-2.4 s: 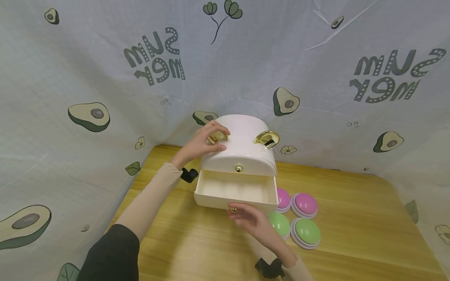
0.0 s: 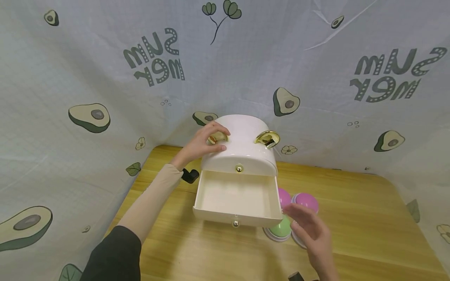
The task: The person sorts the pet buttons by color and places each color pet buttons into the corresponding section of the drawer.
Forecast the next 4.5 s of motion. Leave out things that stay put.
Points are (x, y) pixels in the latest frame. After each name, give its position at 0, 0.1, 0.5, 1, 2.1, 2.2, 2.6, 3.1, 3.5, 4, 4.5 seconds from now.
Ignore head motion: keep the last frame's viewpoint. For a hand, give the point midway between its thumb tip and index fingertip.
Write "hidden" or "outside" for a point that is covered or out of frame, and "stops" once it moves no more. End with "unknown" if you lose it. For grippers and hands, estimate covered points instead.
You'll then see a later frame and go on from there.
green pet button: (278, 227) (278, 227) (278, 227) (278, 227) (278, 227) (279, 227) (278, 227) (278, 230) (283, 232) (292, 231) (302, 223)
right hand: (301, 217) (303, 217) (301, 219) (295, 223) (289, 224) (288, 224) (285, 225) (287, 229) (291, 232) (300, 230) (313, 223)

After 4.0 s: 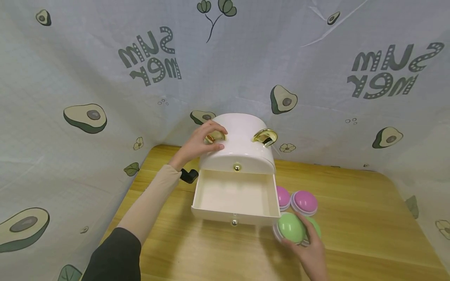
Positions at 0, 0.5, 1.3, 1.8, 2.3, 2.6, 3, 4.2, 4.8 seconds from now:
green pet button: (290, 229) (300, 221) (272, 197) (237, 192) (221, 189) (217, 190) (214, 197) stops
right hand: (298, 228) (311, 221) (282, 197) (245, 190) (227, 187) (223, 189) (222, 187) (247, 182) (273, 183)

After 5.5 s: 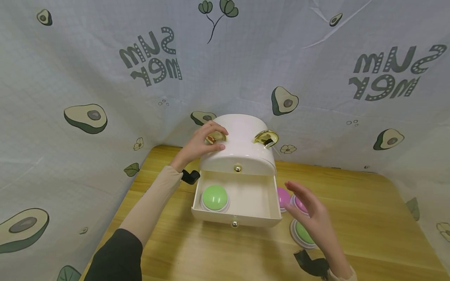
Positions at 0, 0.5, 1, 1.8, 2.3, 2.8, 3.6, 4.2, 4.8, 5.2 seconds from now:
green pet button: (304, 233) (304, 233) (304, 233) (307, 232) (307, 231) (307, 232) (311, 219) (307, 207) (284, 194) (272, 190)
right hand: (296, 195) (305, 208) (316, 220) (319, 229) (319, 230) (318, 230) (323, 217) (319, 206) (296, 193) (282, 190)

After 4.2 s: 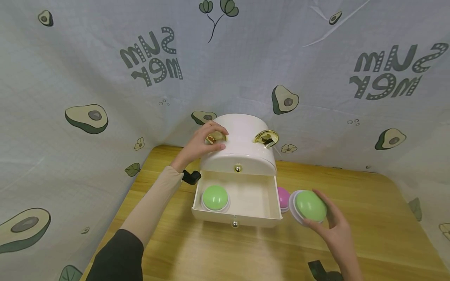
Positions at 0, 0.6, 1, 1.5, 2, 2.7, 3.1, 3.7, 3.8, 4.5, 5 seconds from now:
green pet button: (308, 207) (284, 193) (271, 189) (254, 188) (248, 191) (244, 192) (242, 195) stops
right hand: (320, 205) (296, 193) (283, 190) (266, 190) (259, 192) (253, 195) (254, 193) (254, 193) (254, 194) (256, 212) (248, 233)

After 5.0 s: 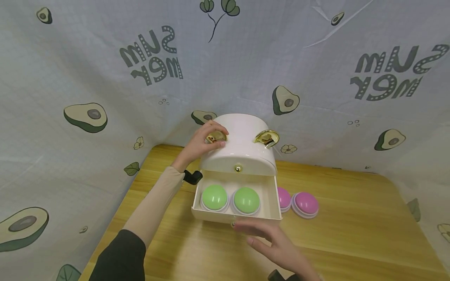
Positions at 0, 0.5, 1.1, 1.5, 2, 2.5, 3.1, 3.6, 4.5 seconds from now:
white rectangular drawer with gold knob: (236, 198) (236, 198) (236, 198) (236, 198) (237, 197) (236, 192) (237, 186) (237, 182) (237, 180)
right hand: (249, 234) (244, 240) (240, 238) (240, 232) (241, 226) (239, 214) (239, 202) (239, 193) (239, 186)

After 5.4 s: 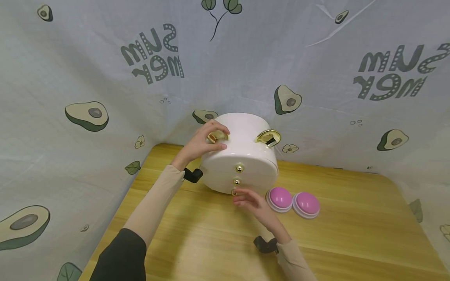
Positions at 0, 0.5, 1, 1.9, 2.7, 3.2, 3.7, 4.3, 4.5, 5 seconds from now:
white curved drawer with gold knob: (236, 190) (236, 190) (236, 190) (236, 191) (235, 199) (235, 205) stops
right hand: (246, 198) (243, 200) (241, 198) (240, 199) (240, 217) (239, 230) (237, 237) (248, 237) (262, 229) (290, 211)

